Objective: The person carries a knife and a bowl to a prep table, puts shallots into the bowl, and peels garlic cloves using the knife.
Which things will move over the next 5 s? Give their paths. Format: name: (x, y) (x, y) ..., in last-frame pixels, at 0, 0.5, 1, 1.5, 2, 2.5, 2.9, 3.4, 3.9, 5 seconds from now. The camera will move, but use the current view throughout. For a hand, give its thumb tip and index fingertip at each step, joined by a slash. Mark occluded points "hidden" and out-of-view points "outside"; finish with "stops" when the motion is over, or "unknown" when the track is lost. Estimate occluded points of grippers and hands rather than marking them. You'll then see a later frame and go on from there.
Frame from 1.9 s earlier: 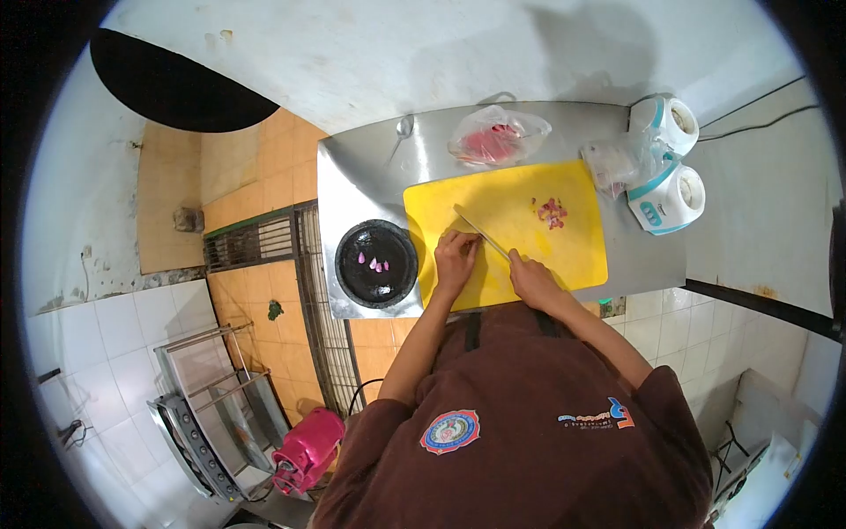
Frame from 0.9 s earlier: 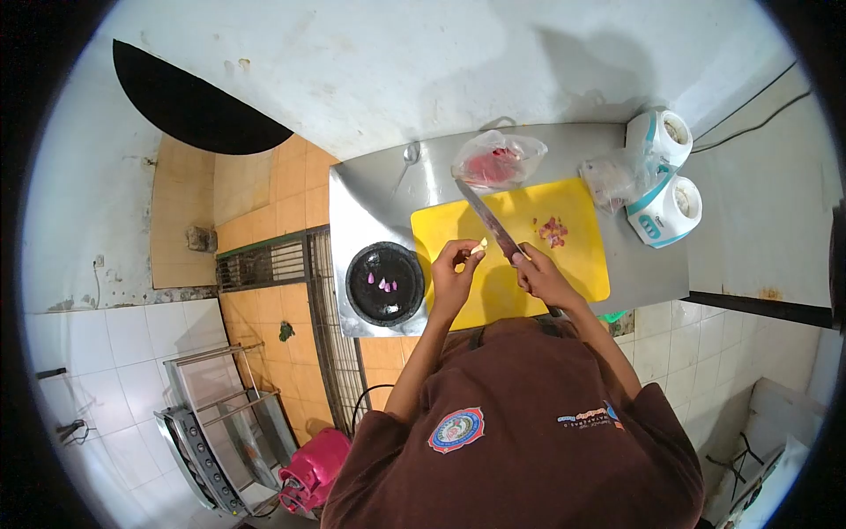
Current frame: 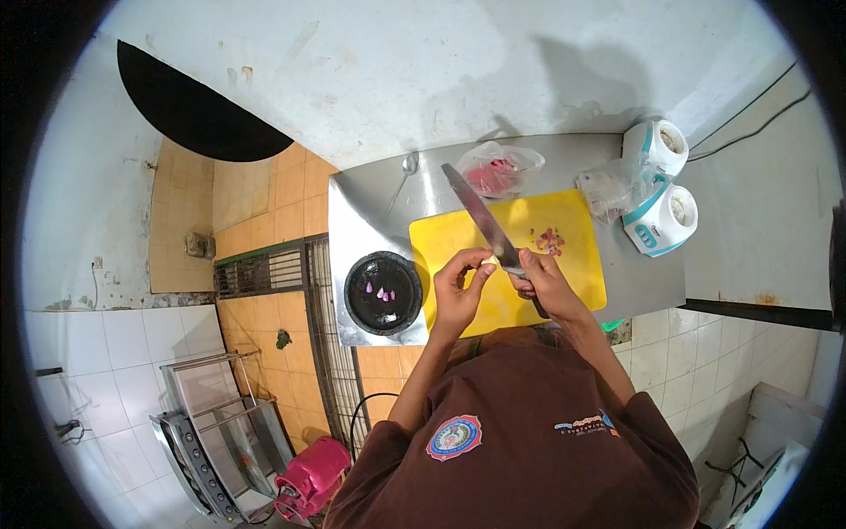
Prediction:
kitchen knife: (496, 237) (487, 239) (487, 241) (497, 235) (503, 246) (510, 246) (501, 247) (485, 244) (476, 252) (497, 238)
garlic clove: (490, 262) (490, 261) (484, 260) (473, 254) (466, 257) (463, 262) (466, 258) (482, 263) (483, 261) (475, 257)
left hand: (491, 268)/(488, 257) (492, 267)/(488, 257) (488, 264)/(484, 256) (461, 259)/(475, 248) (456, 262)/(463, 252) (463, 267)/(466, 252) (463, 262)/(467, 255) (476, 267)/(478, 254) (481, 264)/(483, 254) (473, 264)/(474, 252)
right hand: (523, 250)/(507, 273) (519, 255)/(497, 269) (515, 258)/(502, 280) (524, 252)/(514, 277) (523, 256)/(524, 281) (527, 250)/(516, 270) (519, 255)/(507, 254) (509, 258)/(509, 280) (502, 266)/(490, 257) (521, 253)/(502, 262)

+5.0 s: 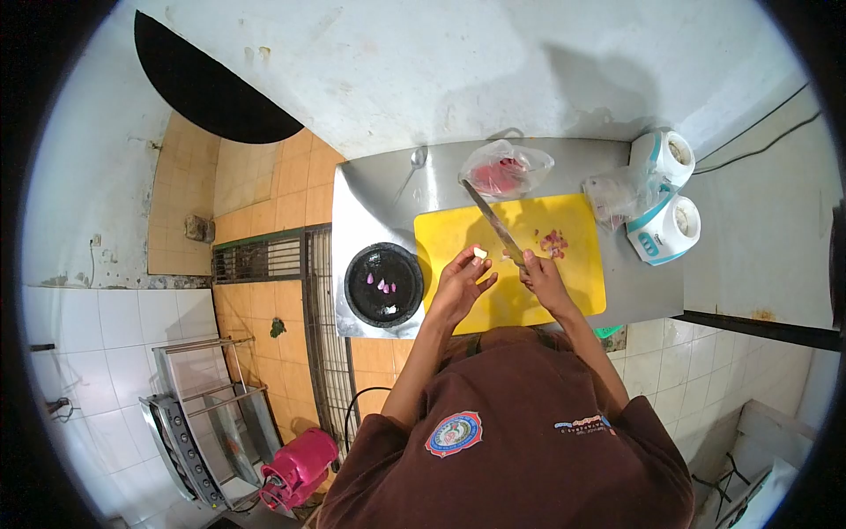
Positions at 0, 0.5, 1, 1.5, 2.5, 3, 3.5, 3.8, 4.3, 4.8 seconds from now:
kitchen knife: (504, 235) (504, 244) (498, 243) (502, 243) (475, 273) (472, 273) (481, 256) (501, 241) (486, 251) (504, 244)
right hand: (527, 252)/(507, 260) (522, 255)/(515, 252) (518, 258)/(510, 251) (521, 258)/(513, 254) (503, 285)/(493, 258) (503, 285)/(492, 260) (511, 272)/(499, 257) (522, 262)/(509, 248) (514, 269)/(496, 253) (524, 258)/(505, 256)

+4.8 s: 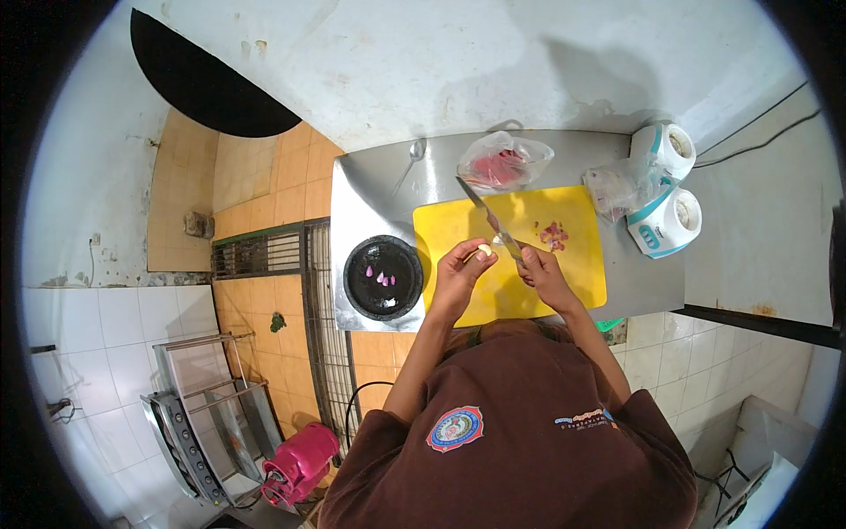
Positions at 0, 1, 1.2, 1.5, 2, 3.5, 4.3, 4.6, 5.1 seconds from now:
kitchen knife: (504, 235) (508, 248) (505, 251) (485, 257) (476, 259) (486, 263) (490, 261) stops
garlic clove: (485, 250) (455, 254) (410, 260) (383, 269) (369, 255) stops
left hand: (485, 255)/(485, 243) (458, 256)/(459, 248) (412, 263)/(409, 256) (381, 274)/(376, 266) (377, 288)/(376, 276) (364, 284)/(368, 276) (383, 286)/(382, 275) (388, 285)/(387, 278) (381, 279)/(378, 275)
right hand: (524, 250)/(504, 248) (523, 255)/(522, 259) (520, 257)/(518, 263) (502, 263)/(500, 268) (492, 265)/(491, 271) (502, 269)/(500, 273) (505, 267)/(503, 271) stops

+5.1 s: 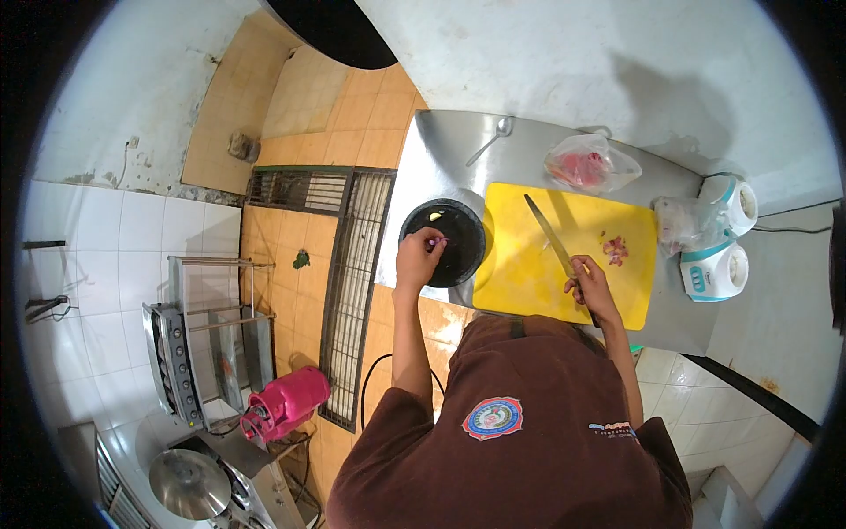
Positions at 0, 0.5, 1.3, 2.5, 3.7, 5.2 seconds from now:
kitchen knife: (559, 250) (577, 252) (631, 260) (572, 252) (511, 248) (560, 253)
pair of peeled shallots: (432, 242) (501, 231) (597, 226) stops
peeled shallot: (443, 243) (443, 243) (443, 243) (434, 240) (432, 248) (494, 230)
left hand: (443, 244)/(442, 239) (505, 233)/(501, 228) (597, 232)/(600, 222) (437, 246)/(431, 237) (431, 250)/(430, 245) (495, 234)/(498, 227)
right hand: (575, 261)/(569, 264) (593, 264)/(586, 265) (644, 271)/(634, 272) (586, 262)/(577, 261) (521, 260)/(515, 258) (571, 266)/(564, 265)

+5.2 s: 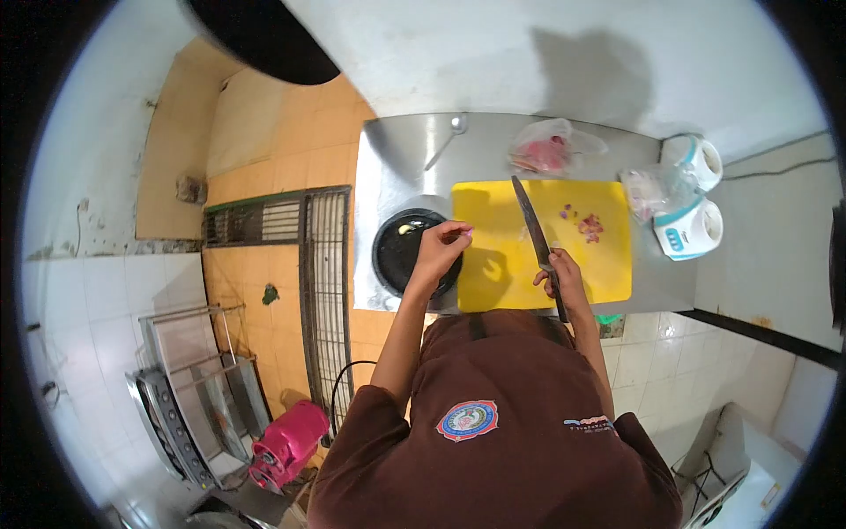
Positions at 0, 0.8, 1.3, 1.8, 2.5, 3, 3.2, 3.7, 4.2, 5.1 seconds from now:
kitchen knife: (539, 243) (616, 270) (586, 252) (602, 250) (626, 269) (620, 265) (621, 264) (624, 275) (624, 275) (608, 251)
peeled shallot: (468, 233) (566, 216) stops
left hand: (471, 237)/(472, 229) (522, 231)/(524, 216) (529, 246)/(531, 229) (552, 254)/(557, 247) (563, 214)/(571, 206) (571, 214)/(577, 206) (581, 171)/(588, 165) (556, 161)/(545, 144) (564, 164)/(555, 154) (553, 176)/(548, 167)
right hand: (553, 254)/(544, 254) (626, 285)/(613, 281) (600, 270)/(591, 267) (615, 266)/(604, 267) (634, 283)/(621, 281) (628, 281)/(614, 281) (630, 282)/(616, 280) (630, 290)/(615, 286) (630, 290)/(616, 288) (619, 262)/(603, 264)

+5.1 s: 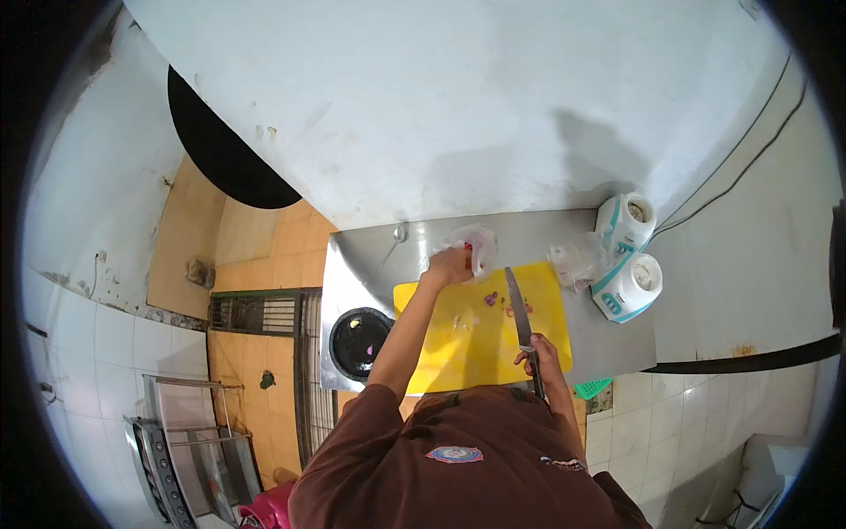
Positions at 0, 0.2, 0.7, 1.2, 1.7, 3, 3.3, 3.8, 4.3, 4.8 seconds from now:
kitchen knife: (524, 328) (525, 315) (536, 297) (547, 297) (545, 311) (381, 393) (301, 497) outside outside outside
garlic clove: hidden hidden hidden hidden hidden (366, 412) (305, 501) outside outside outside
left hand: (470, 269)/(468, 262) (465, 259)/(462, 251) (485, 254)/(477, 244) (487, 255)/(474, 246) (488, 254)/(485, 246) (362, 417)/(369, 407) (301, 504)/(303, 496) outside outside outside
right hand: (534, 335)/(523, 340) (537, 324)/(525, 329) (547, 304)/(538, 310) (558, 304)/(549, 311) (558, 318)/(546, 325) (401, 403)/(388, 409) (309, 502)/(308, 495) outside outside outside

